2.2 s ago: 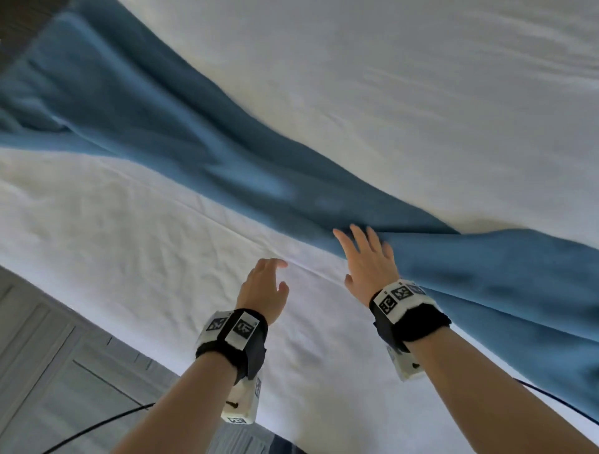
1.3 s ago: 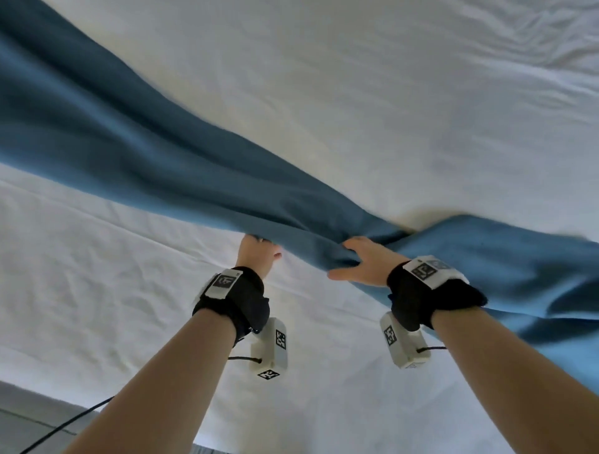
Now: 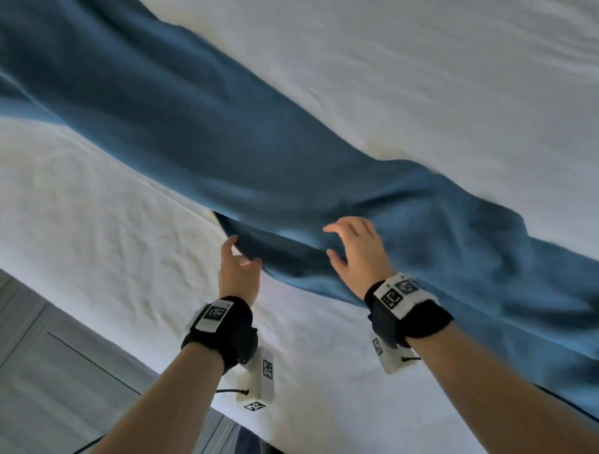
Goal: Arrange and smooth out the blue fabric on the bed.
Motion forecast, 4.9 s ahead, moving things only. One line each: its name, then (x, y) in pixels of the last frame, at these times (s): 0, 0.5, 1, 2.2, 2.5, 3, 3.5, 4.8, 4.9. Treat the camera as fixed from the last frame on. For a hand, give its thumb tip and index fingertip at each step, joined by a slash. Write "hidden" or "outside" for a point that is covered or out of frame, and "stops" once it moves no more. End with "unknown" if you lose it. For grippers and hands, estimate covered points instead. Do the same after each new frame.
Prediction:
blue fabric bed runner: (318, 201) (300, 194) (264, 203) (229, 199) (231, 189) (251, 197) (300, 228) (349, 264) (349, 268)
left hand: (256, 260)/(240, 238) (216, 248)/(226, 240) (185, 274)/(172, 273) (176, 254)/(151, 259) (175, 267)/(164, 263) (260, 289)/(258, 289) (354, 330)/(345, 321) (442, 447)/(445, 450) (454, 440)/(452, 432)
right hand: (330, 253)/(327, 228) (313, 284)/(303, 264) (259, 314)/(264, 305) (303, 195)/(311, 164) (315, 182)/(312, 179) (344, 208)/(347, 206) (425, 303)/(432, 288) outside (585, 396)/(594, 385)

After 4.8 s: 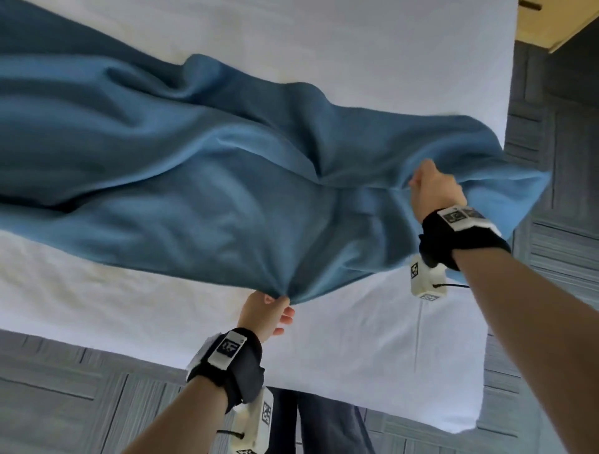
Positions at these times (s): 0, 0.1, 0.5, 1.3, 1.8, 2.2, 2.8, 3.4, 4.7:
blue fabric bed runner: (159, 159) (164, 165) (209, 175) (299, 195) (282, 186) (322, 193) (423, 228) (457, 198) (412, 177)
left hand: (284, 298)/(288, 300) (291, 288)/(291, 284) (368, 274)/(359, 263) (438, 340)/(424, 332) (451, 316)/(434, 309) (453, 301)/(446, 299) (524, 343)/(501, 343) (532, 311)/(528, 319) (483, 364)/(475, 366)
right hand: (413, 183)/(416, 180) (395, 219)/(405, 210) (435, 256)/(434, 246) (487, 287)/(487, 284) (513, 154)/(503, 137) (483, 173)/(464, 152) (539, 162)/(524, 154) (558, 112)/(553, 108) (517, 83)/(518, 86)

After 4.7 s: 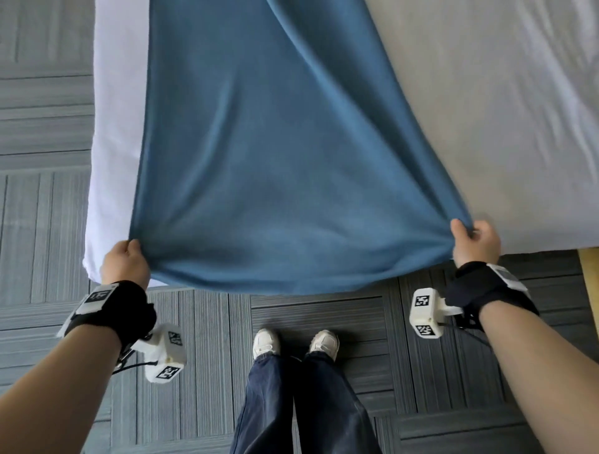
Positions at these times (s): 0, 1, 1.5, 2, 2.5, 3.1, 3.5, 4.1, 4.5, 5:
blue fabric bed runner: (271, 84) (271, 90) (264, 72) (252, 39) (242, 26) (244, 9) outside outside outside outside
left hand: (134, 240)/(138, 250) (142, 213)/(137, 218) (139, 228)/(135, 225) (145, 120)/(145, 128) (133, 134)/(132, 136) (150, 62)/(146, 76) (125, 39)/(121, 44) (123, 2)/(121, 13) outside outside
right hand: (453, 219)/(457, 230) (448, 211)/(449, 216) (424, 204)/(444, 187) (282, 184)/(293, 158) (267, 167)/(278, 139) (271, 148)/(288, 124) (190, 104)/(217, 90) (195, 106)/(223, 91) (228, 53)/(253, 34) (331, 30)/(350, 22)

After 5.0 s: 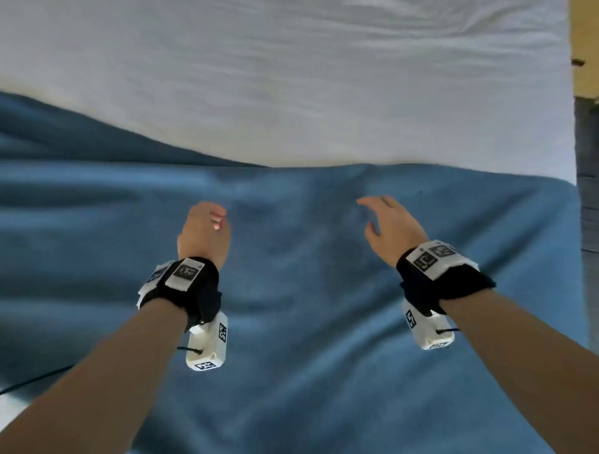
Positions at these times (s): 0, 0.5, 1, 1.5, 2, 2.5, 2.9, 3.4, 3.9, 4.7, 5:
blue fabric bed runner: (197, 290) (199, 261) (209, 250) (200, 257) (200, 257) (200, 257) (139, 238) (110, 249) (97, 254) outside outside
left hand: (221, 217)/(227, 212) (228, 163)/(236, 159) (228, 141)/(226, 140) (231, 176)/(231, 141) (202, 337)/(208, 330) outside/(179, 430) (1, 402)/(36, 389) outside outside outside outside
right hand: (370, 223)/(360, 199) (349, 186)/(341, 181) (353, 173)/(357, 172) (340, 202)/(337, 173) (284, 383)/(276, 366) outside/(248, 451) (174, 442)/(174, 423) (46, 422)/(52, 406) (8, 400)/(13, 381) outside outside

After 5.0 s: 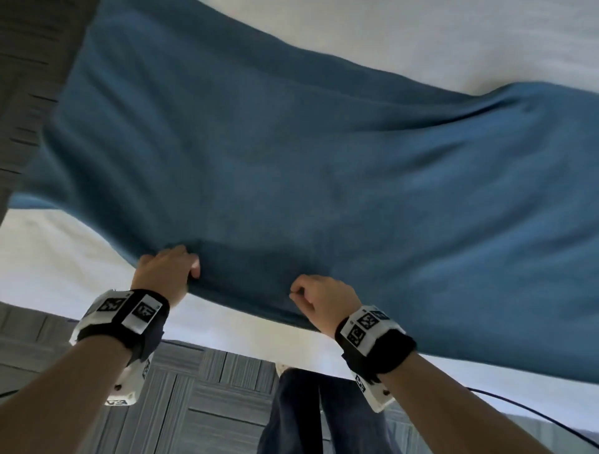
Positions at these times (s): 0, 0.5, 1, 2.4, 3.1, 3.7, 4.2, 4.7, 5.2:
blue fabric bed runner: (374, 206) (412, 201) (404, 188) (384, 195) (384, 195) (351, 178) (357, 191) (357, 191) (334, 199)
left hand: (177, 276)/(197, 274) (282, 155)/(290, 159) (331, 65)/(330, 53) (244, 135)/(253, 123) (93, 266)/(107, 234) outside/(11, 218) (33, 180)/(54, 174) (129, 87)/(140, 79) (178, 12)/outside
right hand: (291, 294)/(291, 292) (432, 169)/(425, 176) (465, 85)/(460, 85) (352, 155)/(339, 146) (144, 277)/(149, 234) (108, 243)/(115, 243) (142, 163)/(141, 170) (242, 49)/(243, 50) (284, 55)/(303, 39)

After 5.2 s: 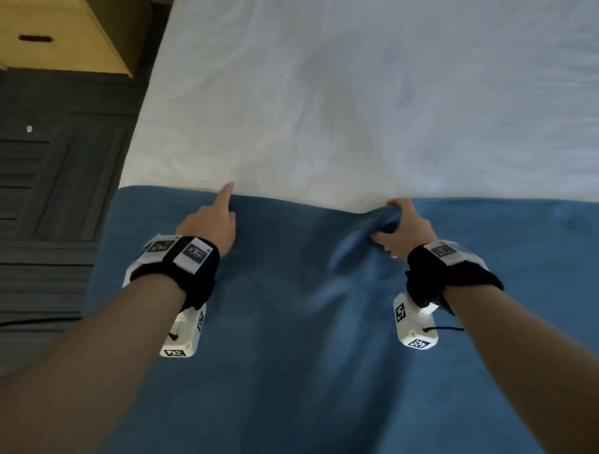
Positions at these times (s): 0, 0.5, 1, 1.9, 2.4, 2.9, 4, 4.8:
blue fabric bed runner: (421, 346) (425, 343) (411, 334) (514, 392) (514, 392) (514, 392) (476, 394) (433, 366)
left hand: (232, 210)/(232, 184) (193, 195)/(193, 178) (154, 196)/(153, 189) (221, 324)/(238, 309) outside outside (133, 344)/(157, 341) (202, 223)/(199, 202)
right hand: (373, 234)/(387, 206) (360, 214)/(368, 184) (353, 199)/(354, 195) (357, 413)/(327, 402) outside outside outside outside

